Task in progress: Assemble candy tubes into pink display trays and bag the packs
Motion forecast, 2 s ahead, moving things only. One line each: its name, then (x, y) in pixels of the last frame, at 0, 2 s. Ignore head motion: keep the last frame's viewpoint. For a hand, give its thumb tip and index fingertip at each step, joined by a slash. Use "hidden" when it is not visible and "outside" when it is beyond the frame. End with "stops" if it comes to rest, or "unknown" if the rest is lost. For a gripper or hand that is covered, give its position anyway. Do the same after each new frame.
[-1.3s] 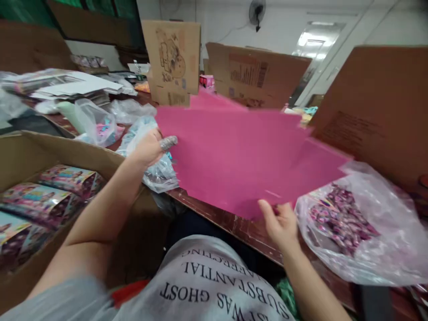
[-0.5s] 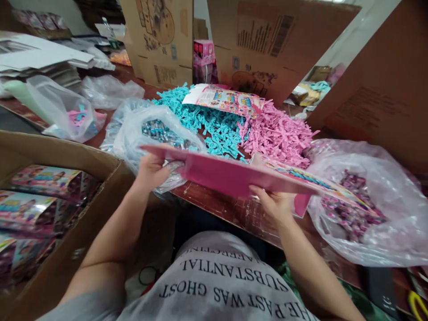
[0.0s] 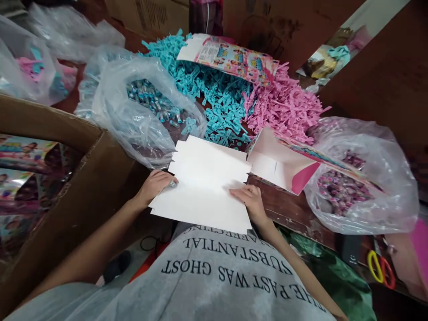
stack of pink and white cardboard blanks: (204, 185) (209, 67)
left hand: (174, 183)/(176, 186) (169, 150)/(172, 145)
right hand: (235, 198)/(228, 192) (244, 148)/(230, 149)

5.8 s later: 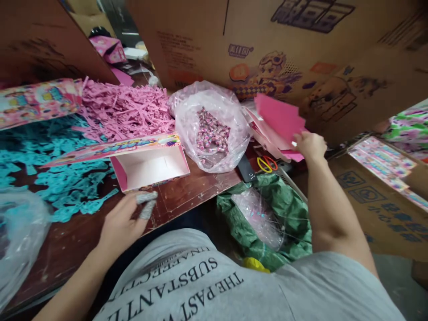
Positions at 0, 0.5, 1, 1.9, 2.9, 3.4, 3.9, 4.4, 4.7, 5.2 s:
pink cardboard tray insert: (280, 119) hidden hidden (88, 222) (82, 235) (88, 229) (72, 246) (55, 257) (58, 252) (54, 253)
right hand: (292, 135)/(295, 142) (168, 180)/(184, 194) outside (89, 180)/(99, 176) unknown

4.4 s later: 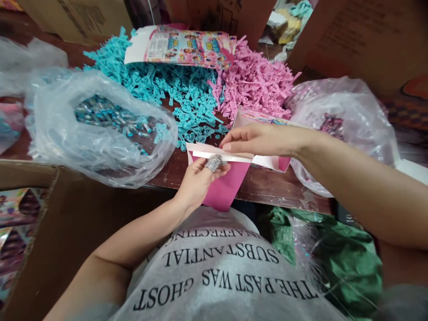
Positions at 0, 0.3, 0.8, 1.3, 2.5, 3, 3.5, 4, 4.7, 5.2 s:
pink cardboard tray insert: (223, 178) (224, 177) (226, 176) (229, 180) (200, 170) (196, 176) (190, 145) (211, 165) (223, 176) (227, 177)
left hand: (225, 156)/(222, 158) (227, 165)/(227, 167) (227, 168)/(227, 165) (230, 172)/(227, 170) (205, 158)/(199, 156) (205, 161)/(199, 159) (150, 157)/(138, 158) (204, 139)/(198, 129) (209, 145)/(212, 143) (219, 167)/(220, 166)
right hand: (220, 150)/(224, 156) (219, 159)/(221, 158) (220, 161)/(222, 159) (230, 158)/(230, 165) (206, 149)/(203, 152) (199, 158)/(190, 157) (228, 178)/(231, 171) (256, 174)/(254, 162) (240, 153)/(235, 148) (228, 143)/(228, 144)

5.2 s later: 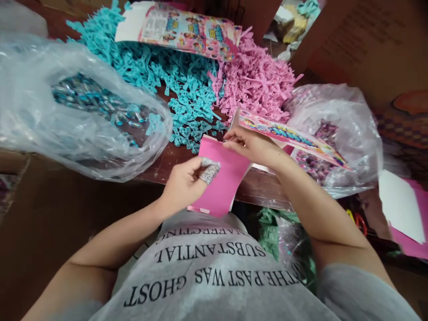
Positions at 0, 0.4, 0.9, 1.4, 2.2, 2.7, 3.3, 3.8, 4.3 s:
pink cardboard tray insert: (221, 178) (217, 182) (219, 184) (217, 183) (214, 182) (214, 178) (217, 183) (222, 185) (227, 186)
left hand: (214, 167)/(215, 166) (213, 153)/(214, 165) (208, 156)/(211, 169) (204, 147)/(204, 168) (211, 167)/(206, 170) (209, 168)/(207, 169) (211, 175)/(210, 177) (218, 179)/(214, 181) (223, 177)/(218, 176)
right hand: (225, 142)/(225, 143) (217, 150)/(213, 150) (210, 148)/(208, 152) (200, 152)/(209, 160) (206, 156)/(206, 162) (211, 141)/(210, 164) (216, 168)/(211, 167) (226, 173)/(217, 169) (231, 174)/(219, 171)

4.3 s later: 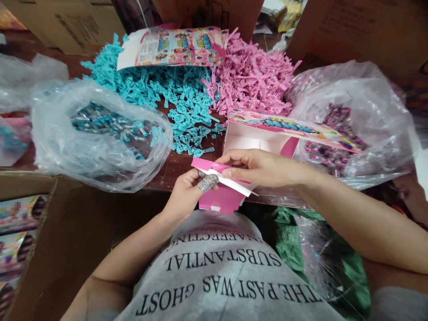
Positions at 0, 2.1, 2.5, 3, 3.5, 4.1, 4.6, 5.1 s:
pink cardboard tray insert: (222, 187) (295, 212) (273, 152) (265, 161) (257, 158) (256, 156) (258, 151) (243, 144)
pink display box with printed header: (262, 140) (262, 140) (262, 140) (261, 149) (253, 145) (247, 140) (255, 141) (248, 128)
right hand: (222, 175)/(213, 173) (347, 226)/(340, 216) (309, 156)/(307, 155) (302, 160)/(296, 155) (294, 163)/(291, 150) (284, 165)/(283, 163) (279, 161)/(292, 147) (243, 137)/(247, 120)

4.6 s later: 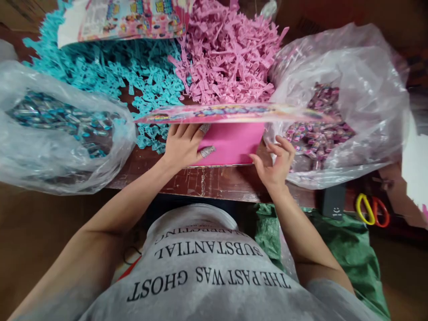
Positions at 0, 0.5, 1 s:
pink cardboard tray insert: (224, 144) (201, 138) (218, 151)
pink display box with printed header: (224, 132) (212, 116) (218, 134)
left hand: (215, 151)/(205, 129) (172, 113)/(174, 107) (173, 118)/(180, 116)
right hand: (248, 154)/(262, 138) (197, 130)/(205, 108) (175, 135)/(184, 126)

